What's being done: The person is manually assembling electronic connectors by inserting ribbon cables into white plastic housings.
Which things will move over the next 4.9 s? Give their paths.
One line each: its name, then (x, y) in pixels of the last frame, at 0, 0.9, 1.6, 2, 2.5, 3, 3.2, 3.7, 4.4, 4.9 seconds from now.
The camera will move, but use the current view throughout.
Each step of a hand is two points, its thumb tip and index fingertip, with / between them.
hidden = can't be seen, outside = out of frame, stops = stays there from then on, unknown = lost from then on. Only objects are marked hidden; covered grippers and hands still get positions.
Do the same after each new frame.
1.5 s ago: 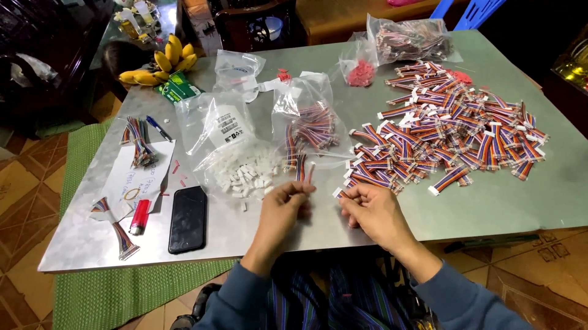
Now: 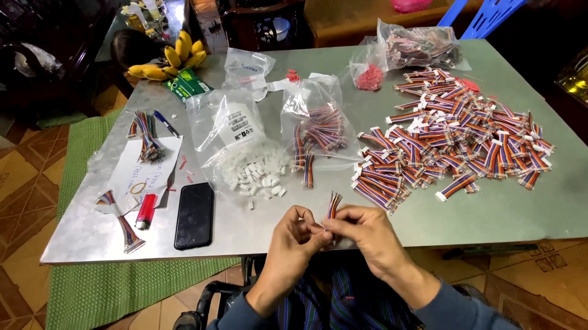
striped ribbon cable: (332, 211) (328, 247) (331, 244) (331, 241) (330, 244) (334, 250) (339, 253) (339, 235) (337, 217) (338, 210)
left hand: (331, 233)/(312, 227) (329, 218)/(325, 224) (326, 216)/(326, 222) (327, 215)/(325, 221) (327, 215)/(327, 220) (333, 223)/(325, 225) (336, 221)/(328, 231) (321, 217)/(320, 218) (268, 210)/(263, 206) (326, 209)/(327, 206)
right hand: (323, 223)/(330, 229) (322, 230)/(329, 238) (324, 229)/(333, 236) (324, 226)/(330, 233) (323, 227)/(334, 236) (328, 233)/(341, 240) (326, 237)/(334, 243) (322, 220)/(322, 226) (330, 218)/(330, 220) (335, 209)/(331, 215)

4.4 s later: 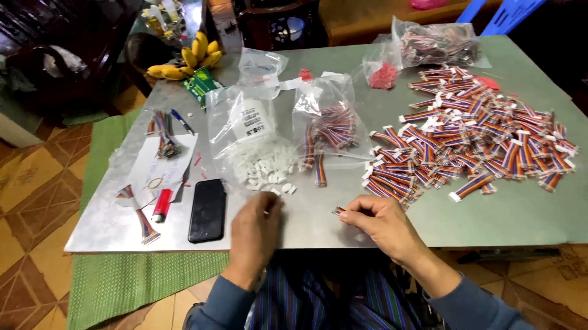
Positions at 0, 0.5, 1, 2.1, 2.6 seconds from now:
left hand: (280, 206)/(276, 202) (338, 207)/(339, 204) (329, 200)/(337, 194) (335, 203)/(341, 200) (338, 212)/(340, 202)
right hand: (342, 215)/(342, 218) (347, 207)/(343, 213) (344, 208)/(340, 215) (346, 211)/(354, 226) (348, 217)/(350, 224)

